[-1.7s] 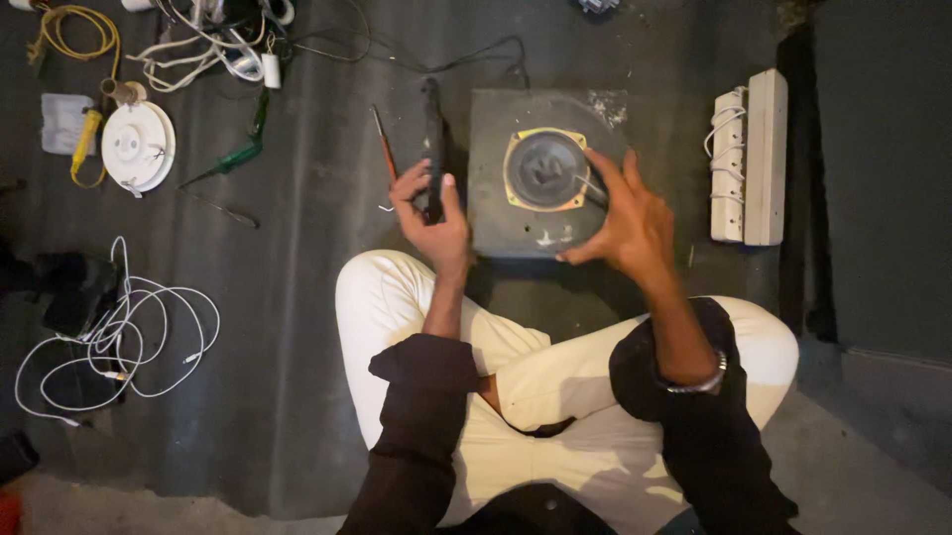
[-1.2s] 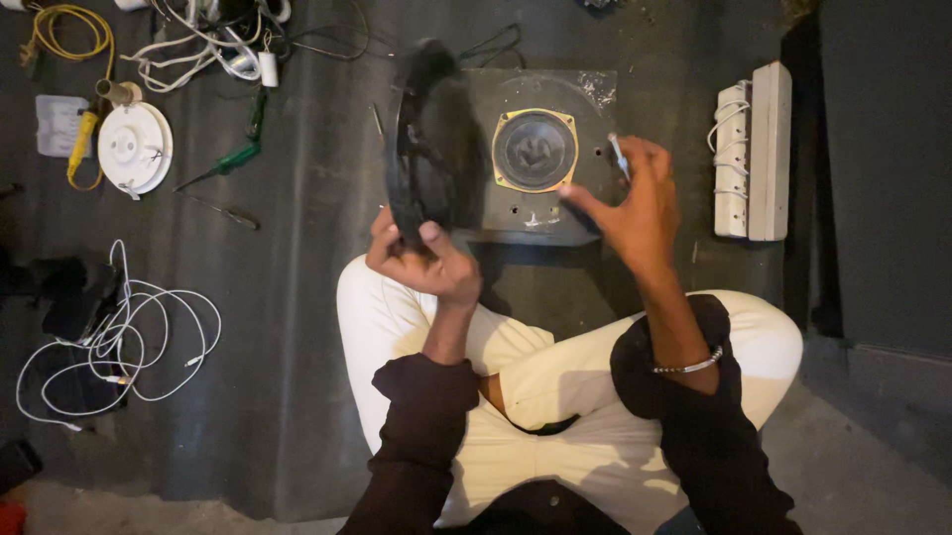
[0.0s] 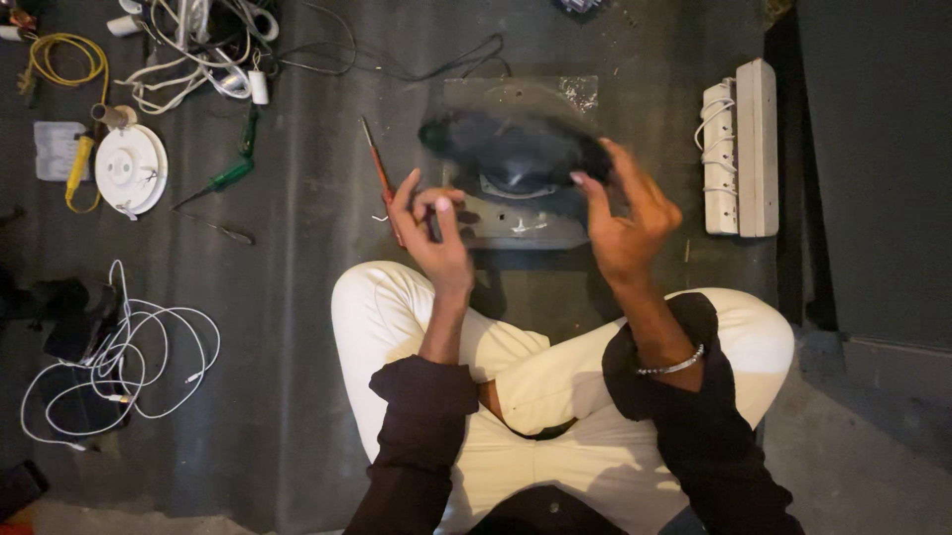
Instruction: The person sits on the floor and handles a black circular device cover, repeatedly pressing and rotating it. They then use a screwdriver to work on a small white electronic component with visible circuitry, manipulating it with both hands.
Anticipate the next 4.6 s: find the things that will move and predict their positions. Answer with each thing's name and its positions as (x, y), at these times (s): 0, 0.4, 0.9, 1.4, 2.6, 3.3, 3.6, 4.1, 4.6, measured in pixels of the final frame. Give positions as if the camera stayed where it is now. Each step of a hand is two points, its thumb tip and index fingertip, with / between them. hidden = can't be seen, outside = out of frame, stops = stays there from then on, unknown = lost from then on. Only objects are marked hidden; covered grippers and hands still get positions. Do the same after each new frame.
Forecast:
black round speaker grille cover: (516, 149) (566, 84) (518, 143) (515, 163) (516, 154) (518, 143) (525, 134) (521, 114) (525, 113)
left hand: (444, 200)/(419, 174) (456, 192)/(435, 173) (452, 189)/(434, 173) (458, 187)/(435, 160) (428, 182)/(443, 162) (407, 206)/(419, 148) (410, 212)/(434, 145) (389, 227)/(413, 146) (384, 226)/(413, 148)
right hand: (582, 173)/(608, 140) (598, 165)/(637, 142) (565, 193)/(552, 180) (593, 180)/(593, 138) (540, 202)/(574, 143) (544, 204)/(581, 130) (584, 173)/(621, 115) stops

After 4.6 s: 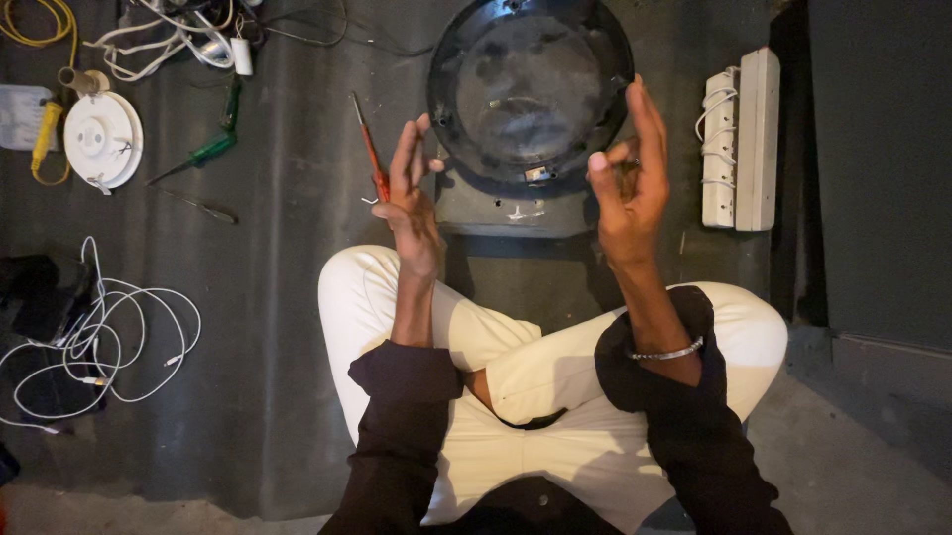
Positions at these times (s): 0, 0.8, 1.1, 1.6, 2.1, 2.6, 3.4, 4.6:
black round speaker grille cover: (530, 92) (514, 102) (511, 100) (507, 104) (514, 105) (514, 106) (514, 105) (502, 93)
left hand: (378, 209)/(409, 126) (370, 205)/(400, 124) (364, 200)/(383, 122) (368, 200)/(385, 125) (365, 194)/(386, 133) (361, 194)/(392, 139) (470, 191)/(454, 155) (467, 182)/(453, 172)
right hand: (594, 158)/(636, 99) (588, 153)/(631, 96) (575, 164)/(614, 104) (566, 171)/(599, 113) (583, 162)/(611, 105) (585, 160)/(615, 103) (585, 160)/(614, 107) (556, 167)/(596, 107)

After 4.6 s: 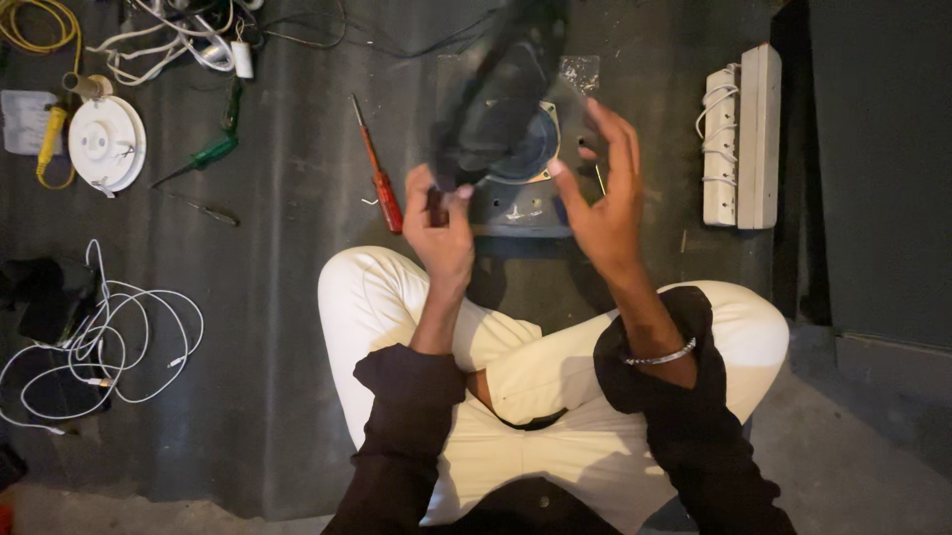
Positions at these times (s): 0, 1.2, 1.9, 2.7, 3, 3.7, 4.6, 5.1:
black round speaker grille cover: (498, 92) (512, 126) (511, 127) (507, 133) (509, 143) (508, 127) (511, 129) (510, 135)
left hand: (465, 182)/(450, 172) (444, 164)/(454, 189) (448, 167)/(428, 129) (448, 164)/(427, 138) (440, 166)/(433, 164) (441, 163)/(427, 133) stops
right hand: (553, 166)/(592, 105) (563, 170)/(594, 122) (551, 175)/(567, 140) (539, 185)/(549, 166) (543, 196)/(555, 177) (544, 182)/(553, 156) (539, 185)/(556, 166) (529, 205)/(551, 174)

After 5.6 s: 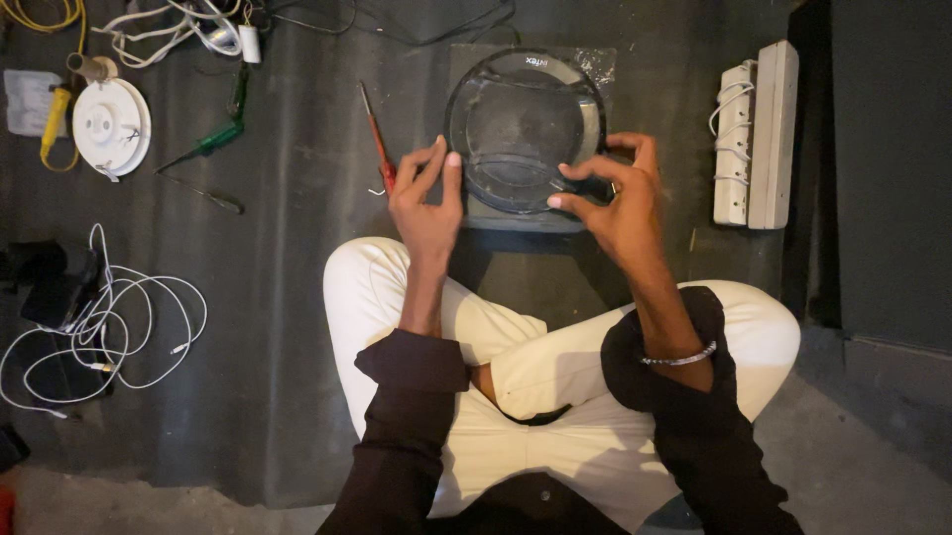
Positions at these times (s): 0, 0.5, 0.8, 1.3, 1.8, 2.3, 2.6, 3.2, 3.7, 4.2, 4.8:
left hand: (455, 156)/(443, 135) (462, 149)/(442, 118) (452, 147)/(443, 119) (445, 153)/(440, 136) (455, 156)/(439, 132) (418, 150)/(436, 123) (428, 152)/(450, 132) (448, 156)/(449, 128) (450, 153)/(448, 132) (454, 154)/(447, 123) (461, 158)/(444, 138)
right hand: (552, 205)/(570, 174) (543, 197)/(566, 163) (542, 198)/(565, 164) (538, 209)/(564, 176) (533, 205)/(564, 168) (541, 201)/(569, 166) (548, 187)/(589, 164) (537, 181)/(561, 124) (538, 178)/(565, 149) (538, 165)/(568, 160) (537, 172)/(566, 161)

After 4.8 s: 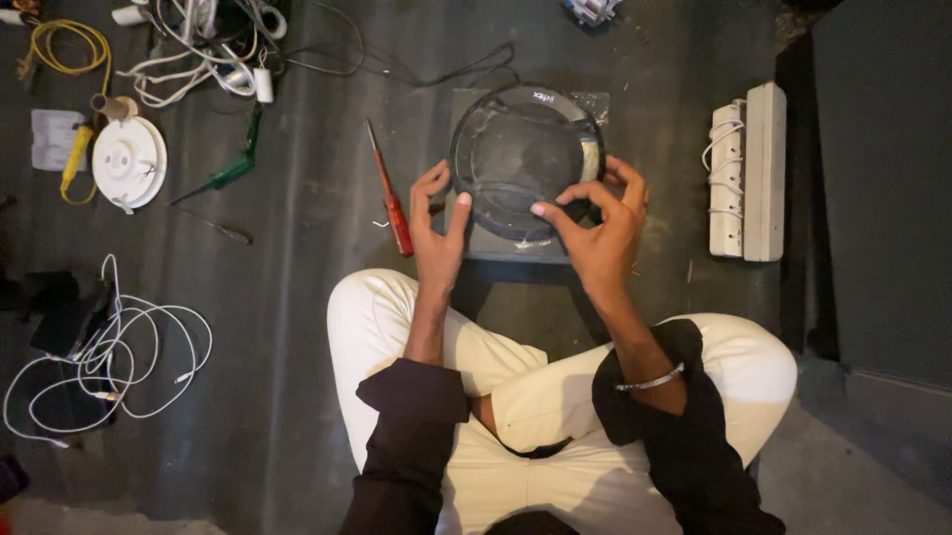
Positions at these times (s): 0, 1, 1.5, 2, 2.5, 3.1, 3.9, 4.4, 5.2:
black round speaker grille cover: (527, 162) (526, 170) (528, 172) (524, 175) (534, 170) (549, 177) (536, 170) stops
left hand: (465, 198)/(449, 179) (472, 205)/(449, 187) (473, 212)/(449, 202) (477, 211)/(443, 167) (458, 201)/(433, 178) (480, 203)/(451, 163) (482, 202)/(447, 153) (476, 200)/(455, 168) (463, 186)/(453, 164)
right hand: (537, 211)/(564, 201) (539, 213)/(566, 201) (542, 217)/(570, 202) (542, 212)/(602, 177) (566, 190)/(634, 161) (572, 188)/(616, 161) (545, 205)/(598, 160) (555, 188)/(584, 145) (546, 190)/(579, 144)

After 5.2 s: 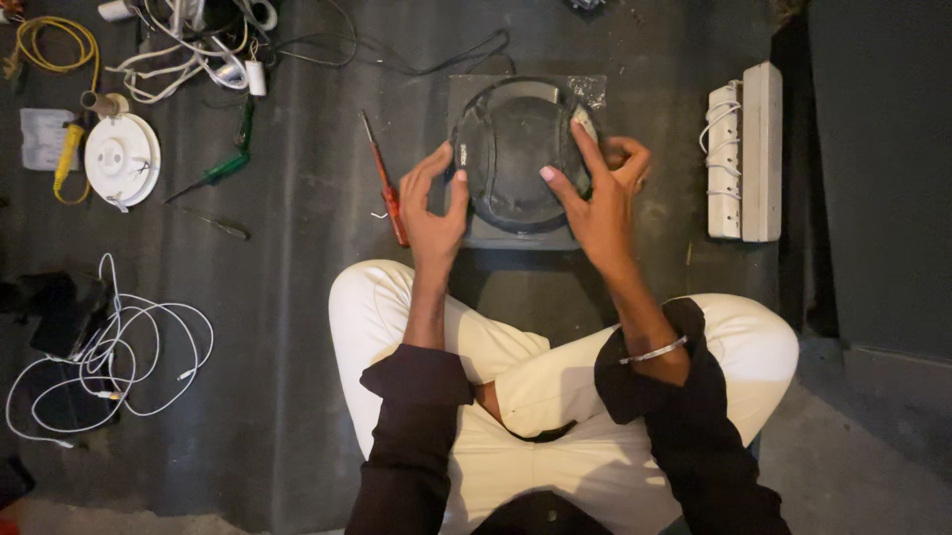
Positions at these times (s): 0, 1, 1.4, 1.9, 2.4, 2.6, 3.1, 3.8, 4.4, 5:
left hand: (461, 175)/(450, 153) (467, 186)/(429, 150) (461, 188)/(441, 148) (458, 184)/(455, 154) (458, 181)/(454, 163) (455, 185)/(452, 177) (456, 182)/(453, 163) (440, 183)/(436, 177) (456, 195)/(437, 160) (465, 195)/(445, 170)
right hand: (544, 178)/(577, 129) (569, 172)/(617, 133) (557, 176)/(576, 133) (536, 197)/(576, 142) (527, 206)/(574, 160) (530, 211)/(576, 162) (530, 206)/(574, 156) (586, 170)/(606, 150) (585, 174)/(608, 155) (569, 179)/(616, 124)

